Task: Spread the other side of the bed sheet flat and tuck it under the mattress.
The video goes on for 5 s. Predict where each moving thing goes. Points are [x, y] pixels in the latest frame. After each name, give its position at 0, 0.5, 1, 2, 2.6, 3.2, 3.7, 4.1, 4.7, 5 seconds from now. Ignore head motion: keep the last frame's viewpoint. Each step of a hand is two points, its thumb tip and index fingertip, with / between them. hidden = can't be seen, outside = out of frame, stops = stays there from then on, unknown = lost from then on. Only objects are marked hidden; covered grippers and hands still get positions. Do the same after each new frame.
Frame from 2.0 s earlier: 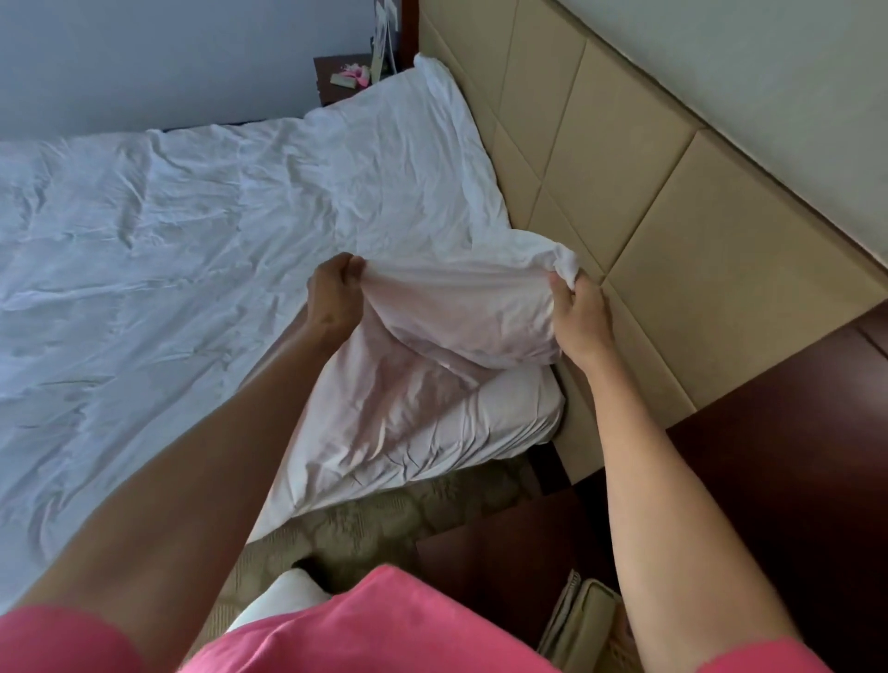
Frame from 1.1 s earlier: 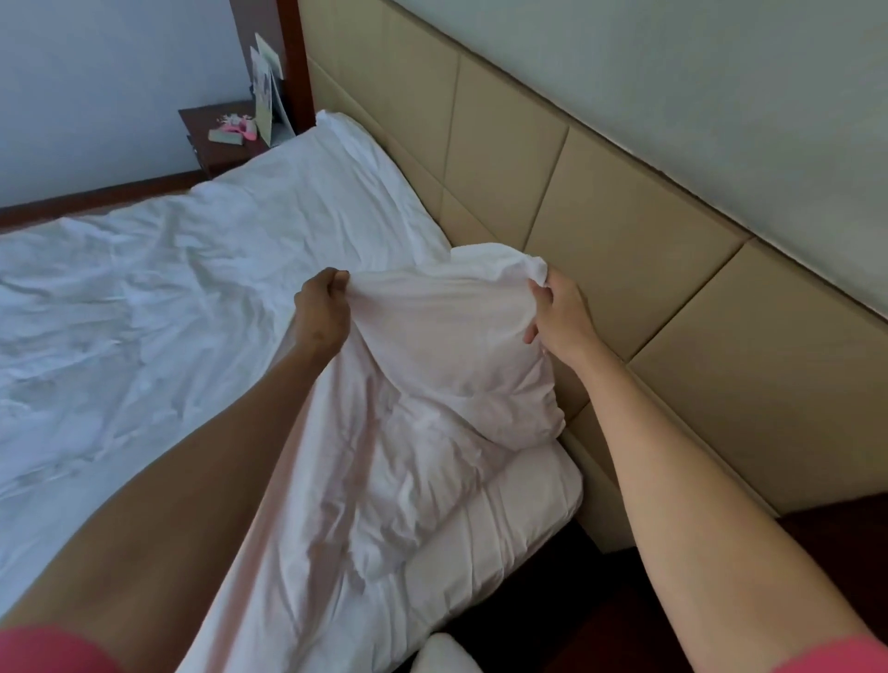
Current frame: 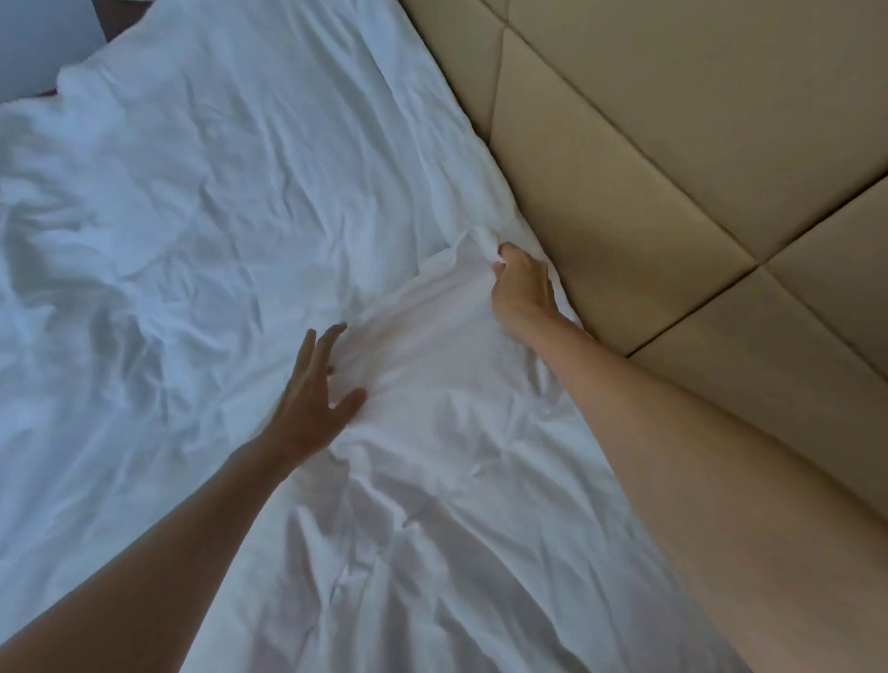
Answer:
white duvet: [277, 305] [327, 337] [329, 313] [190, 362] [190, 362] outside outside hidden hidden hidden
left hand: [363, 396]/[344, 330] [374, 408]/[344, 357] [248, 303]/[239, 314] outside outside outside unknown
right hand: [512, 266]/[496, 263] [466, 322]/[516, 307] [544, 258]/[552, 266] [404, 598]/[408, 571] outside outside outside unknown

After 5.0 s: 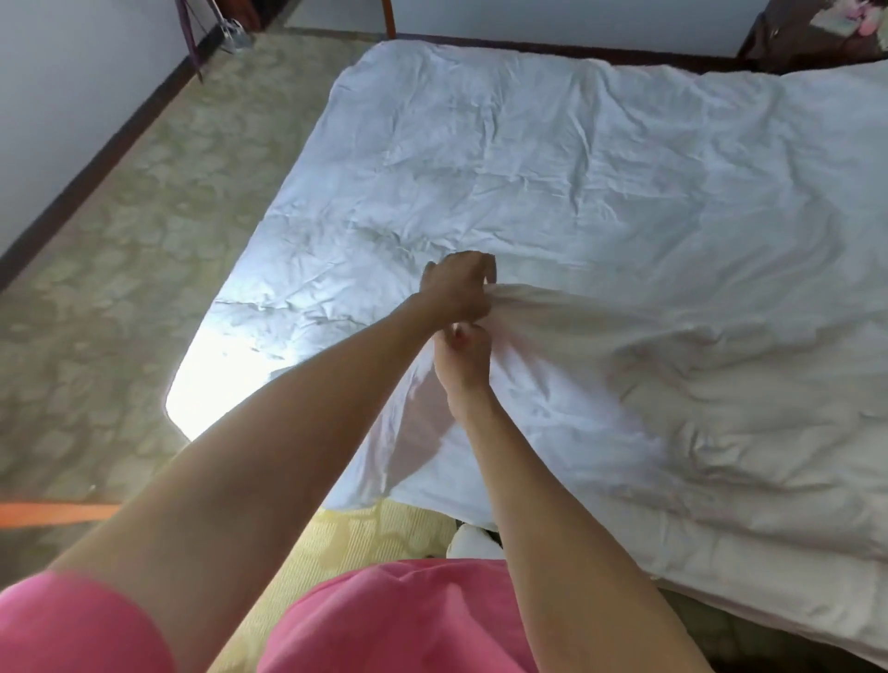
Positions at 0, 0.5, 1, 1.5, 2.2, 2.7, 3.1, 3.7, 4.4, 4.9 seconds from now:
white duvet: [569, 264] [542, 235] [497, 253] [387, 269] [346, 209] [242, 187] [167, 168] [146, 141] [84, 45] [193, 31]
left hand: [475, 298]/[492, 286] [431, 318]/[399, 304] [323, 268]/[327, 276] [289, 253]/[271, 261] [232, 265]/[228, 259] [186, 214]/[192, 216] [104, 203]/[114, 207] [77, 240]/[122, 229] [26, 146]/outside [134, 102]/[129, 100]
right hand: [440, 323]/[442, 344] [450, 260]/[445, 271] [379, 293]/[373, 281] [217, 316]/[215, 334] [237, 235]/[246, 242] [132, 276]/[180, 289] [97, 234]/[99, 242] [100, 231]/[116, 230] [49, 141]/[89, 162] [155, 87]/[175, 116]

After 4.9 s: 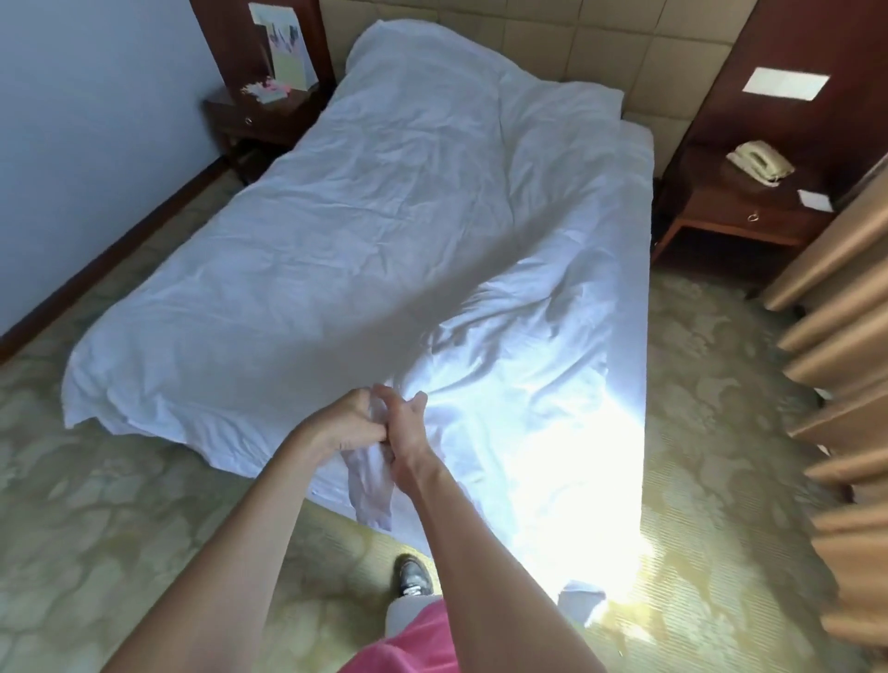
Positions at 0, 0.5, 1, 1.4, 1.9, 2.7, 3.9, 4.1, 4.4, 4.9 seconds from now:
white duvet: [402, 257] [355, 248] [283, 248] [239, 235] [260, 232] [268, 255] [408, 261] stops
left hand: [386, 427]/[395, 422] [379, 387]/[400, 396] [301, 373]/[298, 380] [262, 297]/[278, 284] [237, 371]/[246, 362] [217, 402]/[228, 399] [150, 452]/[149, 466] [127, 429]/[130, 441] [59, 387]/[60, 399] outside
right hand: [372, 392]/[391, 399] [434, 462]/[441, 421] [429, 459]/[430, 448] [380, 407]/[389, 381] [372, 450]/[374, 425] [348, 480]/[346, 456] [231, 489]/[224, 494] [199, 458]/[188, 461] [127, 405]/[117, 405] outside/[5, 320]

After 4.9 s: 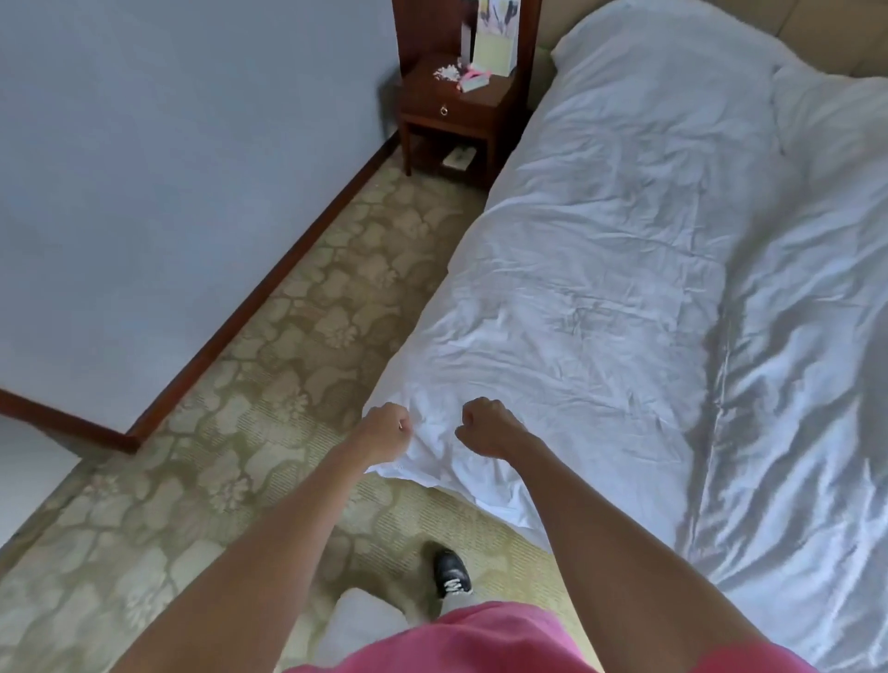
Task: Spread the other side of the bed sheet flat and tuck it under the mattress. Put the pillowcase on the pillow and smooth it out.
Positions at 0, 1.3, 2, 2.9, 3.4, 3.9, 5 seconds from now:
left hand: [400, 427]/[397, 439] [362, 154]/[363, 165] [450, 83]/[447, 90] [562, 14]/[559, 21] [617, 8]/[612, 14] [658, 13]/[652, 15] [751, 49]/[754, 55]
right hand: [464, 427]/[468, 426] [396, 190]/[390, 183] [456, 122]/[454, 113] [565, 50]/[565, 42] [603, 41]/[603, 31] [640, 37]/[640, 28] [739, 71]/[736, 73]

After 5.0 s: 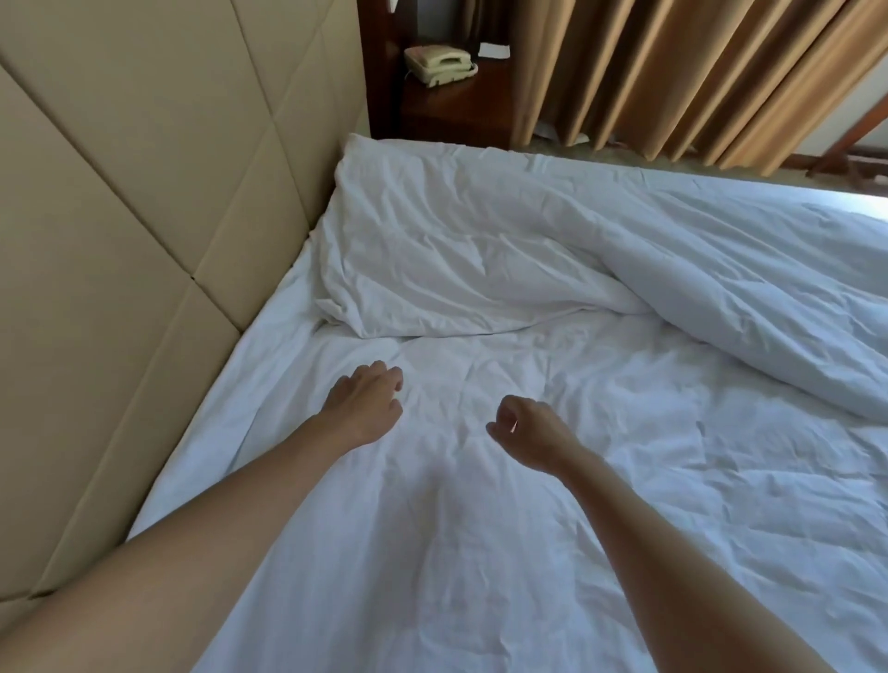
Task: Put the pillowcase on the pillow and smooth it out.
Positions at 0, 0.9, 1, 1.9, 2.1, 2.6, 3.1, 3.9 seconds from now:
white duvet: [555, 375] [491, 337] [489, 339] [505, 396] [503, 412] [480, 507] [508, 632] outside
left hand: [392, 394]/[396, 385] [381, 355]/[381, 354] [376, 352]/[378, 346] [290, 396]/[303, 377] [293, 412]/[294, 381] [287, 594]/[268, 534] outside outside
right hand: [494, 425]/[501, 431] [480, 341]/[474, 338] [480, 343]/[472, 339] [395, 410]/[400, 401] [386, 452]/[402, 419] [350, 600]/[393, 533] outside outside

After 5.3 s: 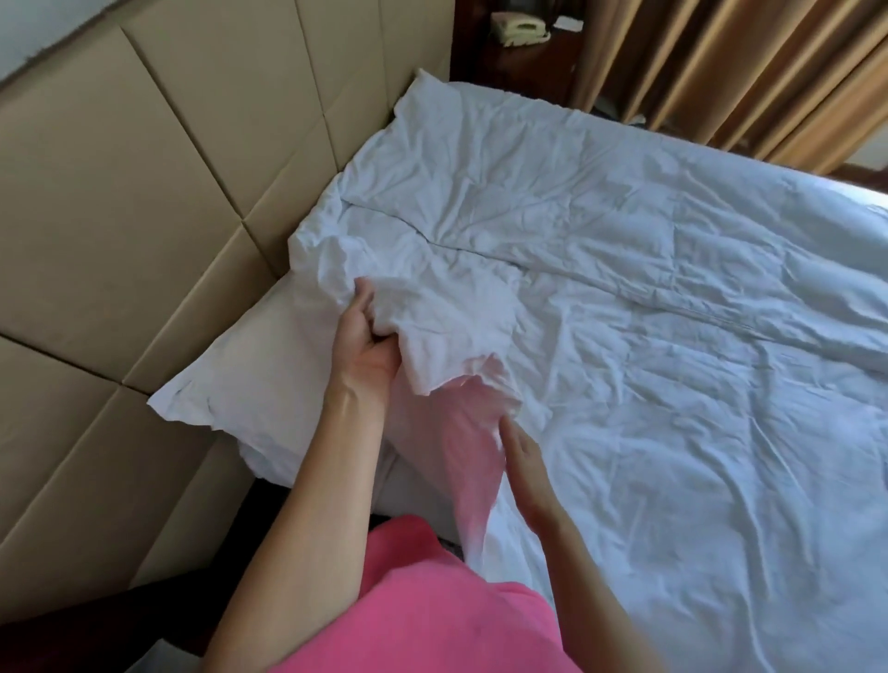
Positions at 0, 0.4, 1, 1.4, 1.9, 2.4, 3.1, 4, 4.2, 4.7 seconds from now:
white duvet: [652, 347] [684, 356] [589, 298] [578, 230] [584, 92] [584, 6] [588, 90] [722, 304] stops
left hand: [371, 281]/[423, 296] [372, 235]/[420, 255] [279, 155]/[337, 170] [319, 83]/[369, 103] outside outside outside [519, 284]/[528, 296] [549, 332]/[558, 346] [626, 516]/[635, 530]
right hand: [499, 410]/[477, 438] [534, 405]/[530, 436] [577, 193]/[569, 229] [618, 112]/[597, 142] outside outside outside [678, 307]/[671, 314] [713, 372]/[705, 378] [823, 569]/[805, 569]

